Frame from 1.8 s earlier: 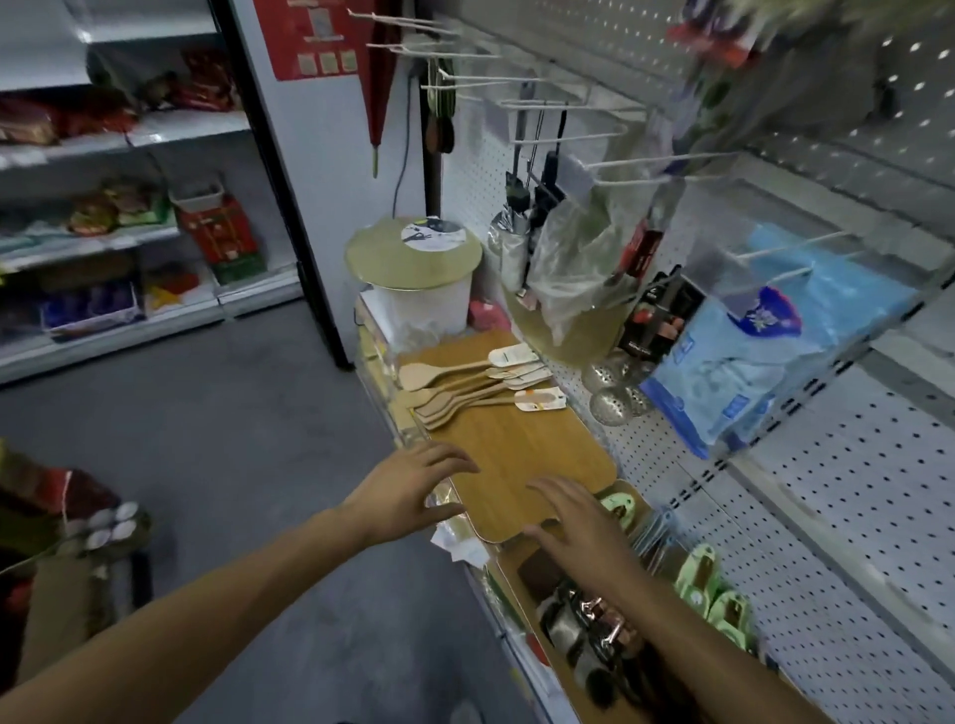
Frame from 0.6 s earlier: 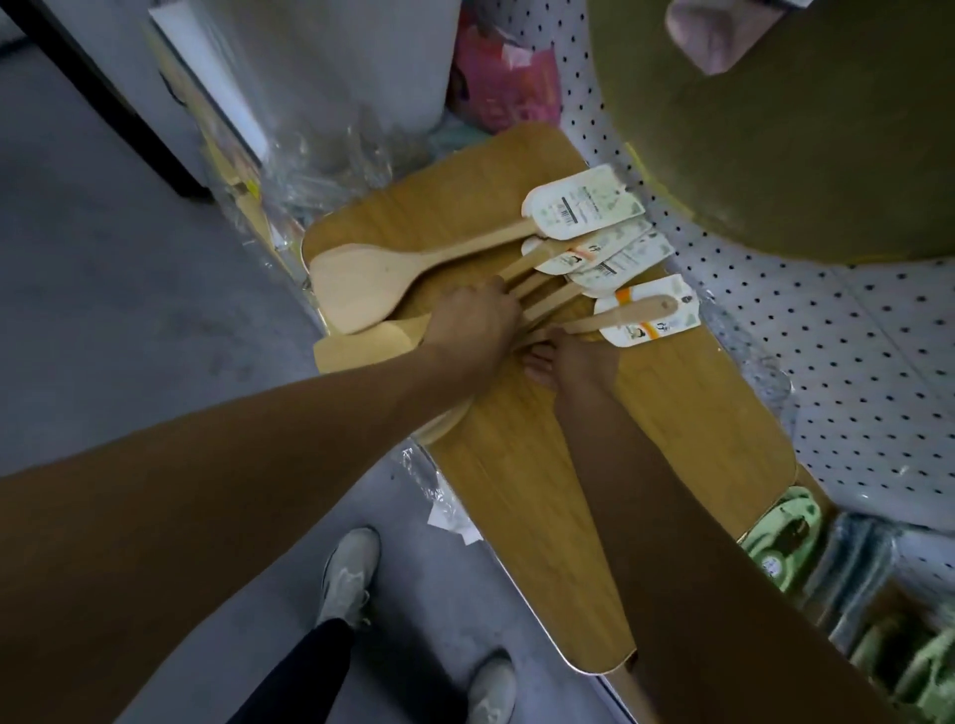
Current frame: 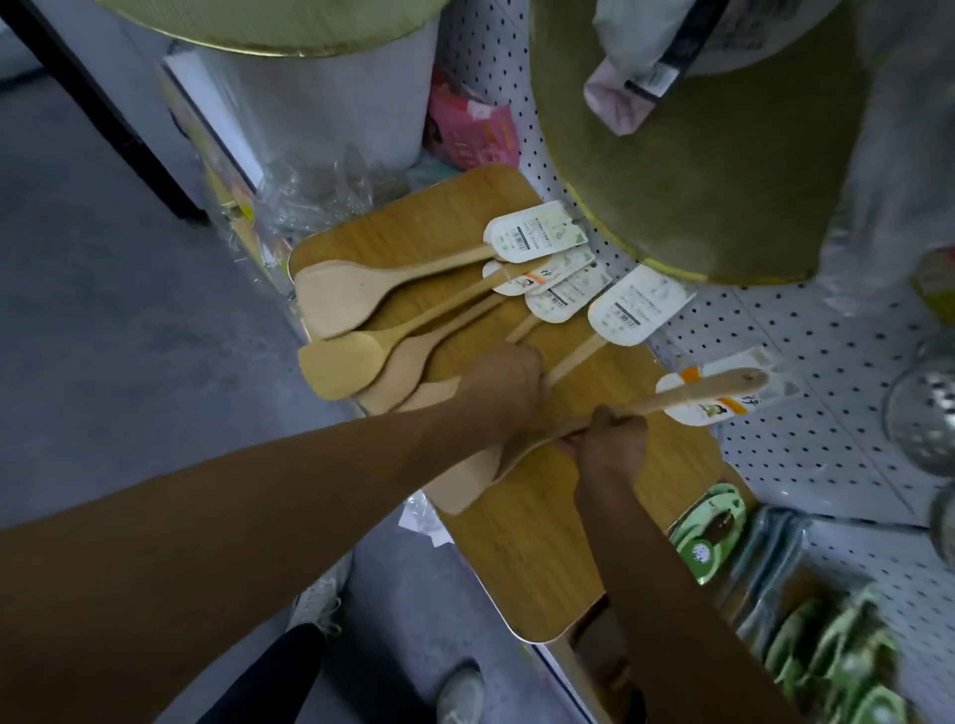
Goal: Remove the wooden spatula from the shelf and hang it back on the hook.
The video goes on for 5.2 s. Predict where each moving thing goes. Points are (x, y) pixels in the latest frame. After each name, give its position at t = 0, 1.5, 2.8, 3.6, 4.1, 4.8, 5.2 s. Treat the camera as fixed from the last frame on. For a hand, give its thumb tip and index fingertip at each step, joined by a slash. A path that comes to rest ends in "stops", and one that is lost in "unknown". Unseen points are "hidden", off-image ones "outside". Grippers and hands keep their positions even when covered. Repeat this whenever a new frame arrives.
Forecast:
wooden spatula with orange-striped tag: (612, 413) outside hidden hidden hidden outside outside

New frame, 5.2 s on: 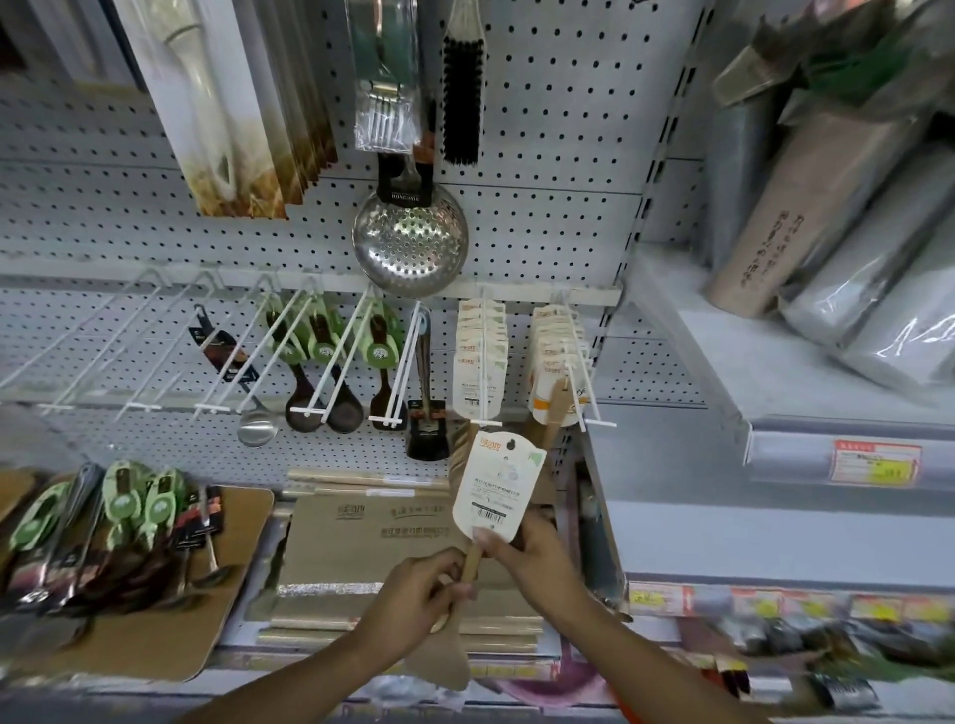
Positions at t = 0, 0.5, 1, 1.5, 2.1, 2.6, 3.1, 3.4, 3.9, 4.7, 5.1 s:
wooden spatula with white tag: (472, 560) (461, 555) (465, 519) (469, 461) (428, 449) stops
left hand: (473, 582)/(465, 584) (464, 586)/(463, 585) (459, 556)/(461, 558) (439, 516)/(439, 484) (157, 568)/(170, 523) outside outside outside outside outside outside
right hand: (476, 533)/(477, 505) (462, 510)/(458, 493) (466, 464)/(463, 448) (464, 466)/(478, 448) (241, 534)/(228, 497) outside outside outside outside outside outside

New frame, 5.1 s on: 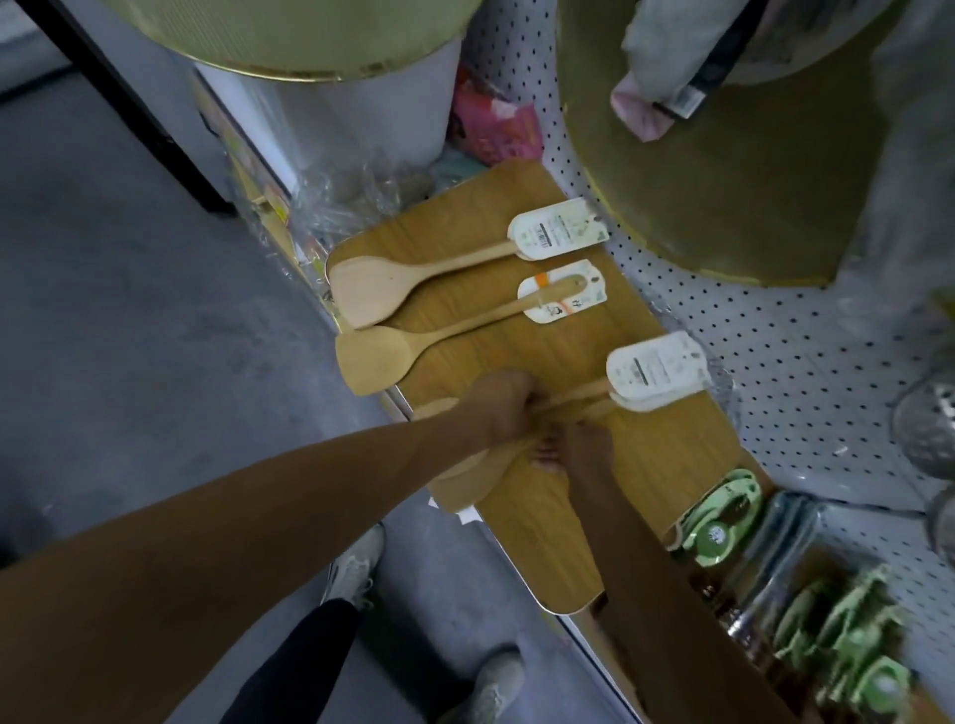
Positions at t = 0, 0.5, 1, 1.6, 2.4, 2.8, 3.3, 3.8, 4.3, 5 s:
wooden spatula with white tag: (567, 421) (658, 667) outside outside hidden hidden hidden outside outside outside
wooden spatula with white tag: (549, 403) (663, 638) outside hidden hidden hidden hidden hidden hidden outside
left hand: (539, 417)/(537, 408) (617, 661)/(631, 646) outside unknown
right hand: (556, 438)/(542, 446) (687, 697)/(692, 710) outside unknown

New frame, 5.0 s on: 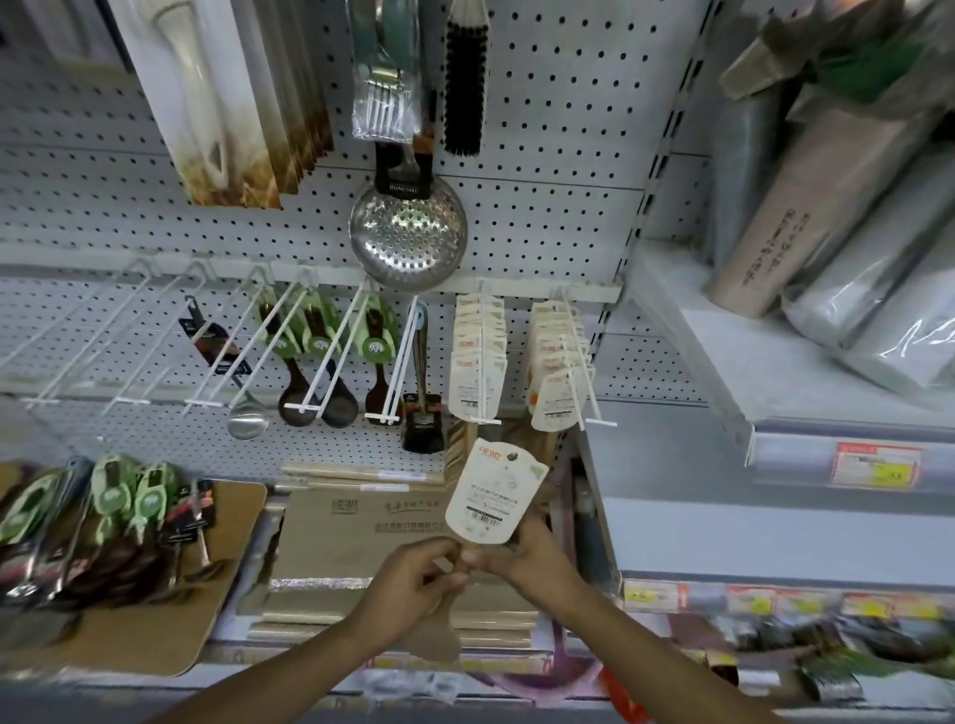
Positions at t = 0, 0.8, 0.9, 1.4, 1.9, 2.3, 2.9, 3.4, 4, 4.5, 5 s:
wooden spatula with white tag: (466, 555) (462, 558) (462, 554) (466, 510) (477, 443) (477, 443) hidden hidden hidden hidden hidden
left hand: (467, 575)/(469, 570) (464, 601)/(466, 599) (461, 597)/(463, 599) (461, 558)/(456, 559) (324, 526)/(332, 492) (7, 608)/(32, 556) outside outside outside outside outside
right hand: (471, 555)/(471, 513) (454, 509)/(453, 493) (454, 500)/(454, 483) (457, 454)/(459, 441) (395, 506)/(391, 474) (103, 580)/(97, 533) outside outside outside outside outside

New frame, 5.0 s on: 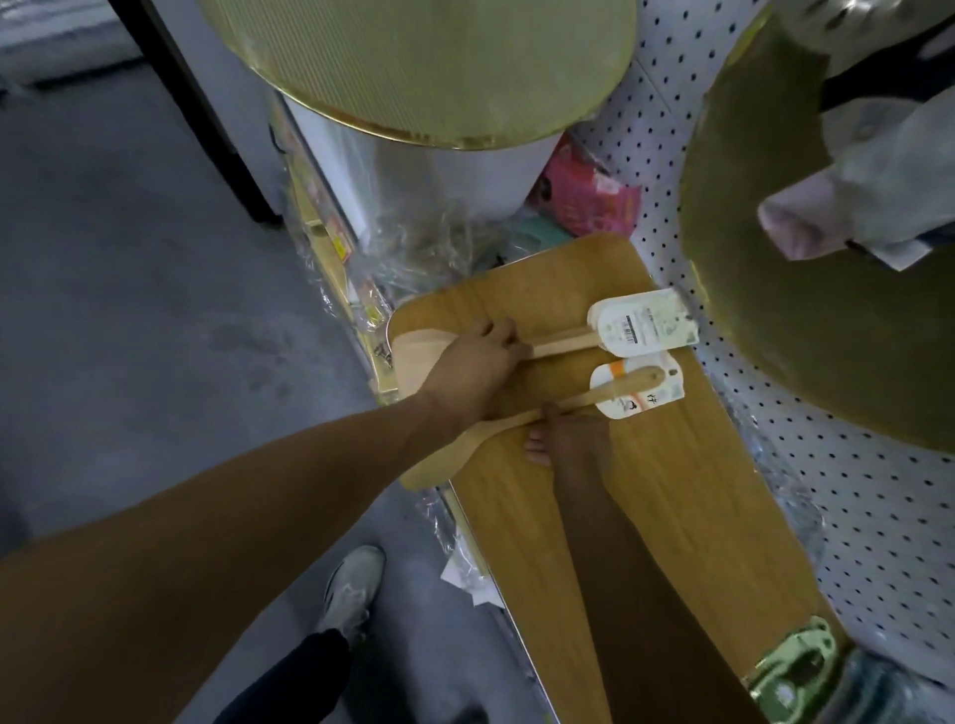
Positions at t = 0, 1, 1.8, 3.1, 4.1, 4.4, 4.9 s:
yellowish wooden spatula with orange-striped tag: (537, 415) (643, 633) outside hidden hidden hidden outside
wooden spatula with white tag: (537, 348) (651, 582) outside hidden hidden hidden hidden
left hand: (494, 367)/(528, 339) (631, 615)/(624, 584) outside unknown
right hand: (542, 413)/(531, 429) (664, 668)/(649, 663) outside unknown

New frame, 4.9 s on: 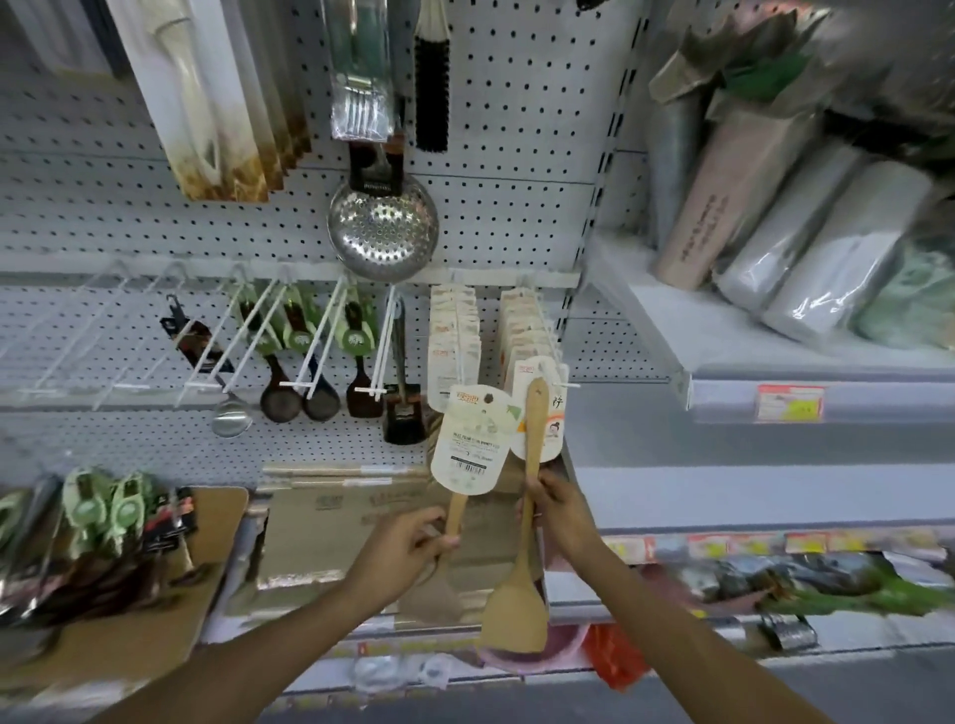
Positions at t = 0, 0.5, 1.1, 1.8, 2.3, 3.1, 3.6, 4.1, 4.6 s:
yellowish wooden spatula with orange-striped tag: (528, 505) (518, 437) (518, 437) (518, 437) (518, 437) (518, 437) (518, 437) hidden hidden
wooden spatula with white tag: (455, 512) (456, 528) (454, 528) (451, 526) (456, 498) (454, 440) (454, 440) hidden hidden
left hand: (460, 539)/(458, 540) (464, 550)/(464, 550) (466, 561)/(461, 562) (457, 563)/(451, 564) (459, 530)/(455, 536) (272, 515)/(279, 485) outside outside outside
right hand: (525, 475)/(521, 492) (470, 530)/(464, 483) (451, 478)/(447, 464) (447, 477)/(444, 460) (450, 445)/(449, 435) (338, 498)/(326, 471) outside outside outside

